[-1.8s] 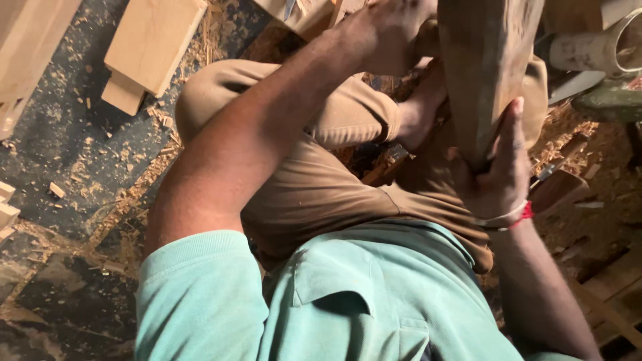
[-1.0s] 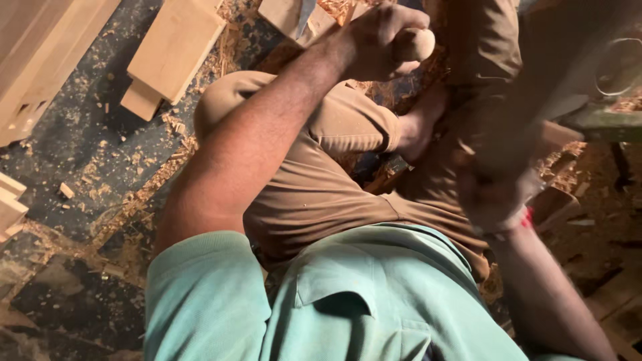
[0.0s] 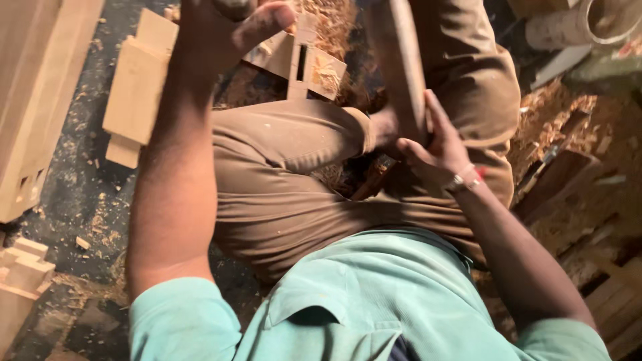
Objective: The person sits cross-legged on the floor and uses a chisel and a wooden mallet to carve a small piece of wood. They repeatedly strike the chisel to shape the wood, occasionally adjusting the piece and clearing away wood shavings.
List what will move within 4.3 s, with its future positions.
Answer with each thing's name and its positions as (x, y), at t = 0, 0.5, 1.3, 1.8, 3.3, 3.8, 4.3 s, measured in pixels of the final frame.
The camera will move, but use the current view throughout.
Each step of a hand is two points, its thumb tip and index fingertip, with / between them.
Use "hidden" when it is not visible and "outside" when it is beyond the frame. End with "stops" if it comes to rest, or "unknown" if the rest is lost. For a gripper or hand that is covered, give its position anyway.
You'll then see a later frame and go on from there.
wooden block mallet: (399, 70) (377, 88) (367, 80) (360, 74) stops
wide-blade chisel with wooden handle: (233, 8) (291, 28) (238, 9) outside hidden hidden (307, 3)
left hand: (283, 21)/(253, 25) (335, 52)/(315, 42) (317, 71)/(297, 60) (253, 2)/outside (347, 50)/(340, 26) unknown
right hand: (403, 145)/(429, 93) (390, 144)/(402, 98) (231, 83)/outside (384, 59)/outside (267, 38)/(279, 21) (352, 113)/(333, 83) (343, 117)/(316, 94)

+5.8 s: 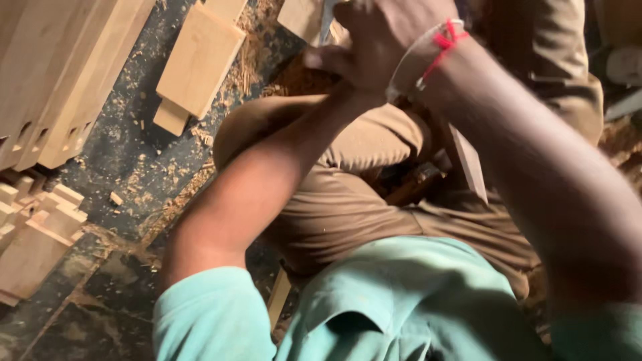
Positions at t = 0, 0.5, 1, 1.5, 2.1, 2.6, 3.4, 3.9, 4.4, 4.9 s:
wooden block mallet: (465, 155) (445, 85) (460, 83) (501, 76) (390, 83) (430, 76) (555, 108) (553, 120) (450, 92) (452, 91)
wide-blade chisel with wooden handle: hidden (332, 34) (366, 44) (355, 35) hidden hidden (388, 20) (380, 44) hidden hidden
left hand: (373, 23)/(378, 9) (395, 19)/(372, 24) (411, 46)/(388, 46) (399, 37)/(379, 35) (370, 40)/(366, 43) (392, 41)/(387, 40) (431, 26)/(413, 17) (424, 42)/(401, 44) (394, 30)/(388, 33) (428, 41)/(426, 25)
right hand: (320, 54)/(346, 12) (432, 119)/(462, 69) (450, 128)/(490, 82) (476, 150)/(556, 68) (450, 170)/(483, 114) (450, 152)/(463, 84) (498, 178)/(543, 112) (497, 190)/(608, 99) (471, 157)/(500, 97) (476, 136)/(492, 68)

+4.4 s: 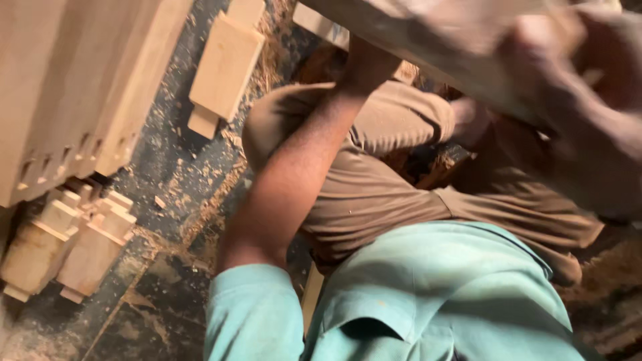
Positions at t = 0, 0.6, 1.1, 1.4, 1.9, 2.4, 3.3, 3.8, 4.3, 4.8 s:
wooden block mallet: (451, 40) (465, 41) (486, 30) (519, 30) (587, 31) (469, 33) (484, 28) (497, 32) (473, 52) (473, 52)
wide-blade chisel with wooden handle: hidden hidden hidden hidden outside hidden hidden outside (398, 56) (523, 40)
left hand: (408, 20)/(402, 24) (443, 24)/(439, 8) (462, 17)/(451, 1) unknown
right hand: (492, 122)/(509, 45) (496, 101)/(500, 21) (504, 95)/(513, 18) (523, 141)/(556, 67) (522, 131)/(545, 58) (523, 94)/(516, 22) (516, 101)/(551, 7) (500, 110)/(532, 27) (437, 142)/(441, 81) (511, 84)/(500, 81)

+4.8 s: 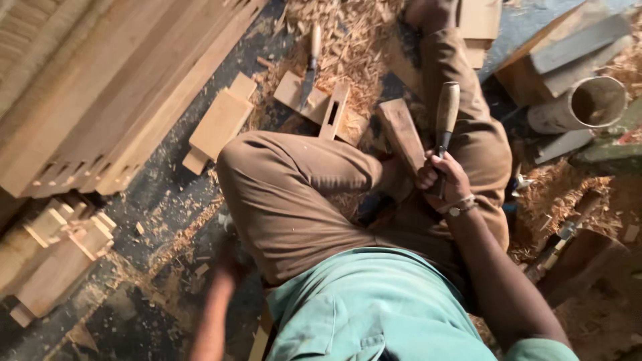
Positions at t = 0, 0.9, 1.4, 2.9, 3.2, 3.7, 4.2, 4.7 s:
wooden block mallet: (403, 138) (403, 138) (403, 138) (403, 138) (403, 138) (403, 138) (408, 144) (413, 160)
wide-blade chisel with wooden handle: (444, 130) (429, 136) (423, 136) (317, 31) (323, 79) (339, 74) stops
narrow chisel with wooden handle: (312, 62) (312, 62) (312, 62) (312, 62) (310, 75) (308, 87) outside (332, 65)
left hand: (251, 257)/(237, 225) (276, 234)/(267, 230) (235, 203)/(239, 202) (335, 53)/(317, 45) (341, 77)/(318, 68) (312, 94)/(290, 79) (323, 58)/(324, 57) (365, 84)/(345, 81)
right hand: (436, 159)/(429, 156) (415, 156)/(411, 155) (421, 164)/(410, 162) (368, 166)/(374, 156) (386, 164)/(387, 154) (412, 157)/(404, 150) (415, 179)/(431, 146) (412, 206)/(438, 163)

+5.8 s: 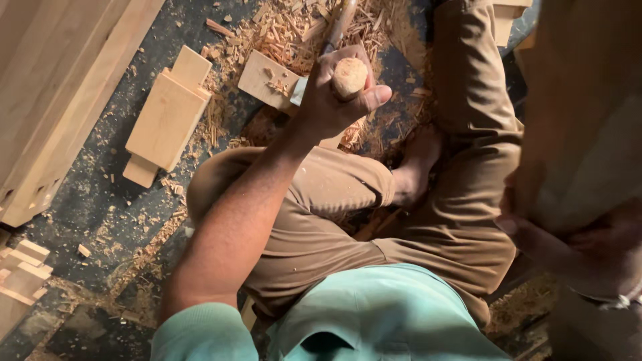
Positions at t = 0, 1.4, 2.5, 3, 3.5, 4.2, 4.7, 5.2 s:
wooden block mallet: (582, 120) (421, 80) (524, 98) (483, 94) (428, 85) (387, 98) (411, 81) (420, 91)
narrow chisel with wooden handle: (349, 78) (359, 99) (338, 85) (390, 89) (371, 97) (366, 97) (362, 96) (360, 106)
left hand: (388, 93)/(365, 92) (385, 114)/(368, 90) (371, 103)/(356, 99) (399, 117)/(392, 102) (391, 106)/(371, 99) (377, 108)/(367, 90) (388, 100)/(381, 81) (371, 108)/(361, 94)
right hand: (504, 219)/(555, 166) (481, 190)/(519, 114) (479, 194)/(575, 108) (475, 187)/(502, 126) (472, 177)/(493, 104) (448, 183)/(445, 124) (466, 178)/(471, 107) (457, 188)/(491, 119)

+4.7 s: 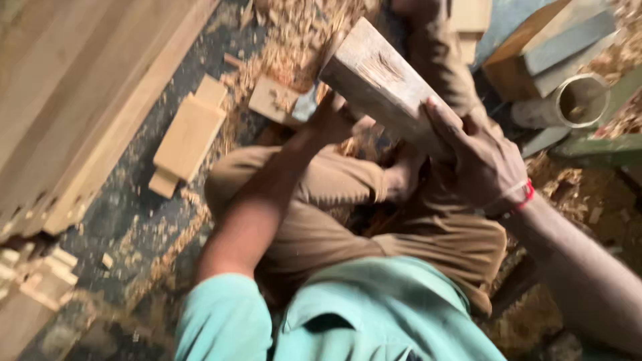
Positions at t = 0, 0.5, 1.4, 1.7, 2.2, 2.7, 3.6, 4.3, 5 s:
wooden block mallet: (386, 88) (387, 87) (399, 78) (371, 93) (361, 100) (350, 98) (365, 104) (384, 98) (395, 147)
narrow chisel with wooden handle: (353, 112) (353, 123) (348, 115) (342, 119) (338, 124) hidden hidden hidden (321, 101)
left hand: (375, 113)/(368, 98) (362, 123)/(353, 113) (359, 131)/(352, 108) (358, 126)/(347, 115) (352, 133)/(353, 109) (349, 126)/(350, 102) (361, 132)/(361, 120) (351, 137)/(349, 128) (329, 110)/(310, 88)
right hand: (446, 169)/(438, 105) (433, 171)/(444, 103) (437, 168)/(469, 110) (426, 166)/(421, 103) (423, 173)/(409, 114) (427, 164)/(399, 103) (425, 178)/(404, 117) (424, 181)/(440, 127) (392, 172)/(392, 157)

